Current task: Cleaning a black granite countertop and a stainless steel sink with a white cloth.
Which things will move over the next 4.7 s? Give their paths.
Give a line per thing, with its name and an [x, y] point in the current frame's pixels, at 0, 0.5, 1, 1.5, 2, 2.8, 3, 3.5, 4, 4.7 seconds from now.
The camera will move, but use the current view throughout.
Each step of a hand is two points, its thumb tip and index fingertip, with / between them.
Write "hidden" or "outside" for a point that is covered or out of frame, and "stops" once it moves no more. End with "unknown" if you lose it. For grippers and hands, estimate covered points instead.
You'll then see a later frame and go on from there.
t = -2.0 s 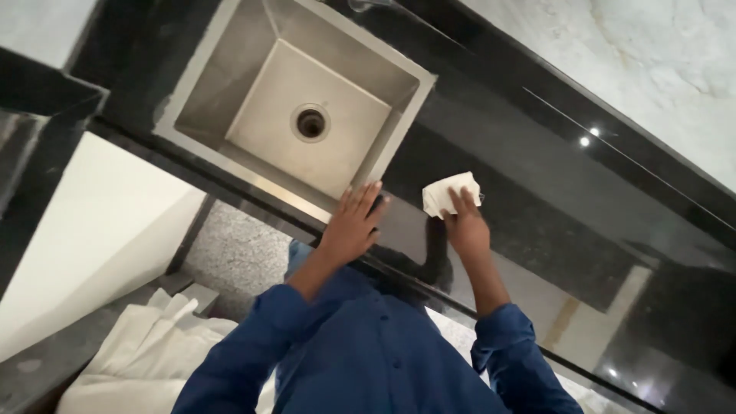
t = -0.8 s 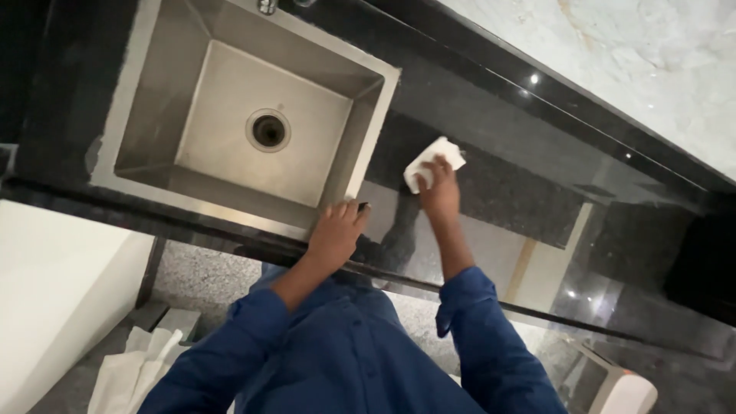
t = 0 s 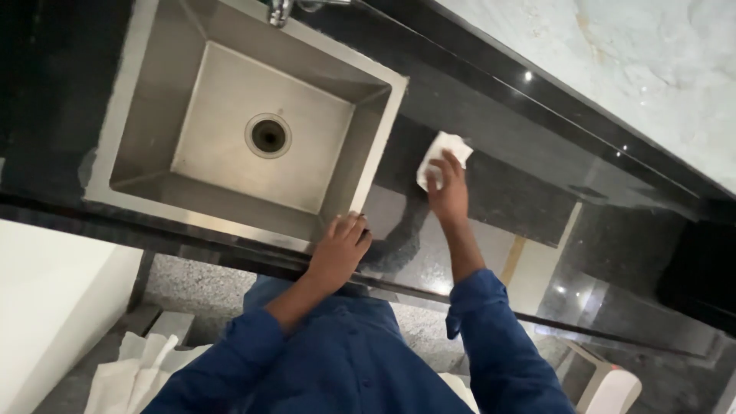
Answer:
white cloth: [444, 160] [458, 124] [457, 100] [394, 43] [427, 149] [437, 231] [440, 226] [433, 234] [423, 245] [405, 251]
left hand: [361, 248]/[366, 232] [340, 247]/[347, 228] [338, 243]/[345, 224] [342, 245]/[348, 228] [342, 247]/[344, 236] [331, 243]/[331, 232] [328, 245]/[324, 233] [334, 255]/[338, 222] [331, 253]/[334, 228] [320, 254]/[329, 232]
right hand: [427, 174]/[436, 159] [444, 124]/[471, 104] [419, 118]/[444, 94] [381, 78]/[379, 49] [425, 175]/[420, 157] [429, 245]/[431, 231] [435, 238]/[434, 228] [434, 254]/[431, 240] [416, 257]/[418, 241] [399, 251]/[402, 244]

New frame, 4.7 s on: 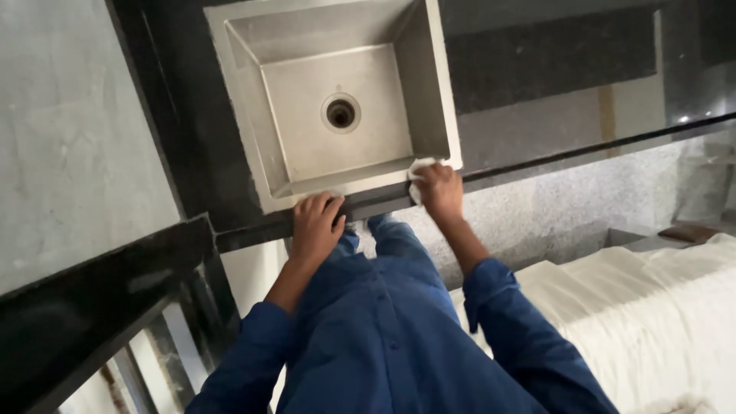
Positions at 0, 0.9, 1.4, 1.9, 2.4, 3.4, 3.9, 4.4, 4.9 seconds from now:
white cloth: [423, 177] [437, 173] [436, 183] [424, 189] [428, 188] [389, 200] [414, 187] [421, 185] [381, 194]
left hand: [344, 220]/[339, 199] [334, 231]/[347, 210] [344, 227]/[334, 201] [340, 231]/[328, 202] [350, 233]/[323, 199] [343, 230]/[333, 203] [343, 230]/[331, 202] [351, 227]/[347, 202] [384, 227]/[382, 193]
right hand: [418, 180]/[417, 172] [443, 179]/[436, 180] [433, 206]/[430, 192] [408, 224]/[411, 191] [409, 223]/[417, 187] [391, 213]/[376, 204] [421, 198]/[412, 191] [427, 210]/[404, 196] [392, 230]/[377, 220]

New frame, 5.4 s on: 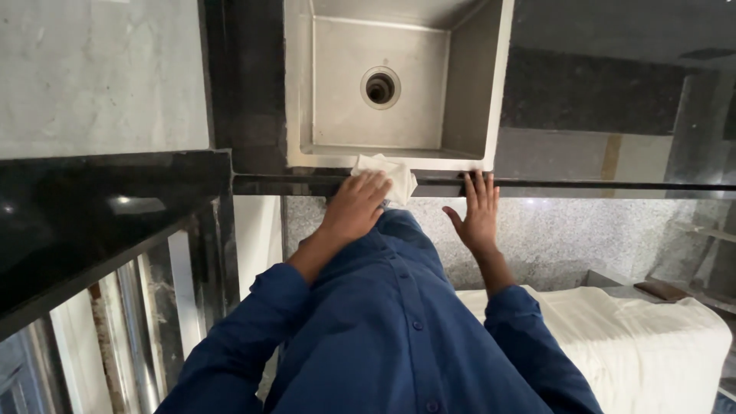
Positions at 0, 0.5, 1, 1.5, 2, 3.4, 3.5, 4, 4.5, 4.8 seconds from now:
white cloth: [384, 179] [356, 168] [327, 165] [269, 161] [246, 156] [251, 152] [252, 150] [236, 124] [257, 141] [250, 99]
left hand: [382, 208]/[387, 181] [361, 207]/[370, 173] [348, 207]/[353, 168] [306, 190]/[286, 158] [304, 185]/[267, 145] [277, 173]/[272, 150] [273, 176]/[258, 155] [259, 171]/[222, 146] [283, 182]/[261, 163] [285, 181]/[258, 161]
right hand: [443, 208]/[468, 174] [443, 201]/[473, 165] [447, 201]/[475, 164] [435, 201]/[463, 163] [436, 194]/[463, 157] [277, 178]/[253, 146] [279, 177]/[250, 153] [263, 142]/[245, 130] [271, 163]/[259, 149] [273, 115]/[251, 102]

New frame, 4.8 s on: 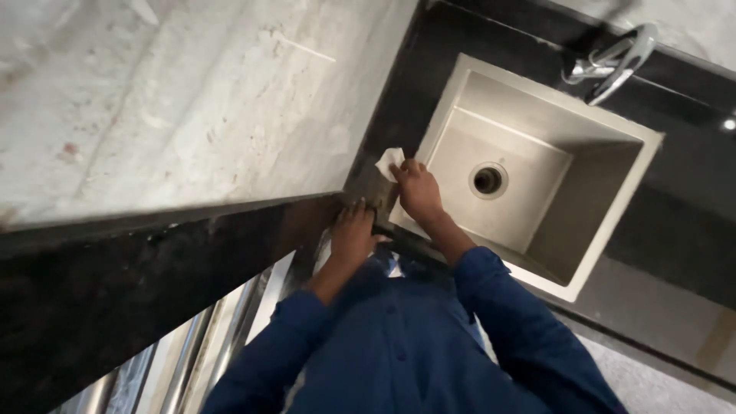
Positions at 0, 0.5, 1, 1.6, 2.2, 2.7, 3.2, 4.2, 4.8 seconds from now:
white cloth: [391, 163] [394, 151] [381, 171] [397, 154] [374, 149] [418, 129] [508, 211] [611, 290] [632, 260]
left hand: [385, 236]/[369, 211] [378, 205]/[363, 174] [367, 196]/[363, 171] [374, 202]/[361, 173] [374, 200]/[365, 175] [383, 201]/[374, 178] [392, 219]/[378, 189] [395, 213]/[391, 171] [411, 205]/[416, 170]
right hand: [403, 182]/[391, 166] [397, 169]/[394, 153] [392, 187]/[382, 174] [400, 179]/[395, 161] [380, 172]/[367, 158] [425, 153]/[413, 140] [537, 216]/[522, 200] [619, 302]/[632, 298] [644, 273]/[645, 257]

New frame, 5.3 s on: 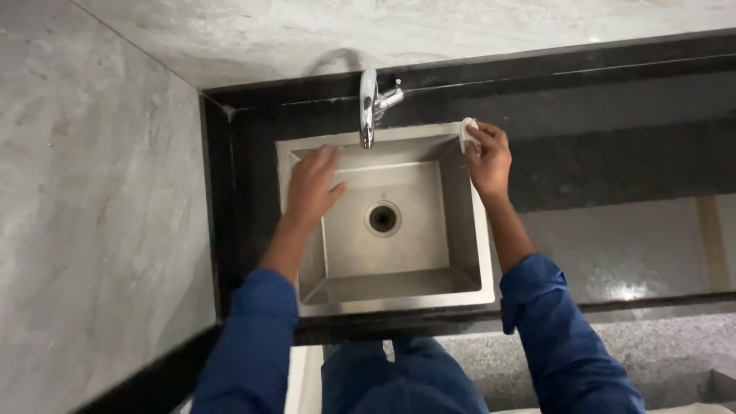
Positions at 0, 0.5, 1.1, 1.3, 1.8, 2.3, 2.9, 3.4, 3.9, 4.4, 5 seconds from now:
white cloth: [469, 135] [440, 108] [439, 93] [428, 93] [408, 95] [403, 123] [441, 249] [460, 294] [451, 302] [447, 308] [447, 311]
left hand: [345, 185]/[337, 148] [333, 128]/[318, 122] [332, 129]/[318, 133] [334, 131]/[314, 126] [327, 130]/[314, 125] [329, 136]/[320, 132] [409, 271]/[400, 252] [434, 294]/[434, 287] [427, 302]/[423, 299] [424, 315]/[421, 287] [419, 322]/[416, 294]
right hand: [468, 143]/[469, 127] [430, 129]/[426, 115] [430, 116]/[424, 95] [420, 119]/[411, 94] [401, 119]/[394, 101] [407, 143]/[392, 127] [463, 258]/[454, 235] [505, 288]/[481, 280] [473, 296]/[473, 286] [472, 295]/[475, 289] [468, 317]/[469, 291]

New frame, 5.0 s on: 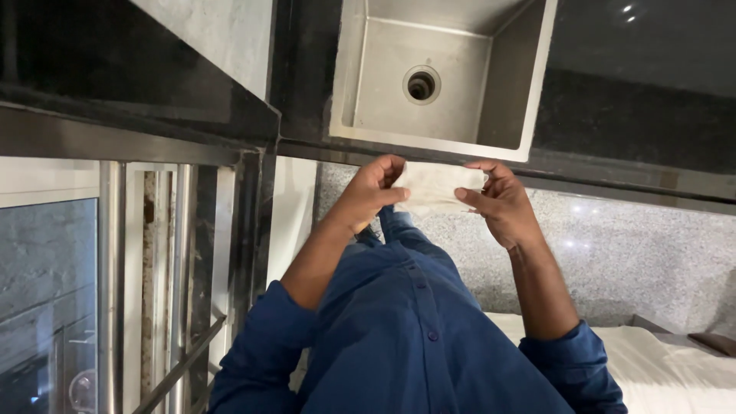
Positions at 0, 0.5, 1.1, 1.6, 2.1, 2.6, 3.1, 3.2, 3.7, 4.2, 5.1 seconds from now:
white cloth: [439, 186] [434, 188] [413, 177] [417, 94] outside outside outside outside outside outside outside
left hand: [408, 193]/[411, 166] [388, 191]/[394, 187] [393, 182]/[394, 172] [403, 90]/[403, 89] outside outside outside outside outside outside outside
right hand: [460, 193]/[466, 170] [467, 202]/[459, 191] [430, 179]/[433, 162] [412, 102]/[413, 81] outside outside outside outside outside outside outside

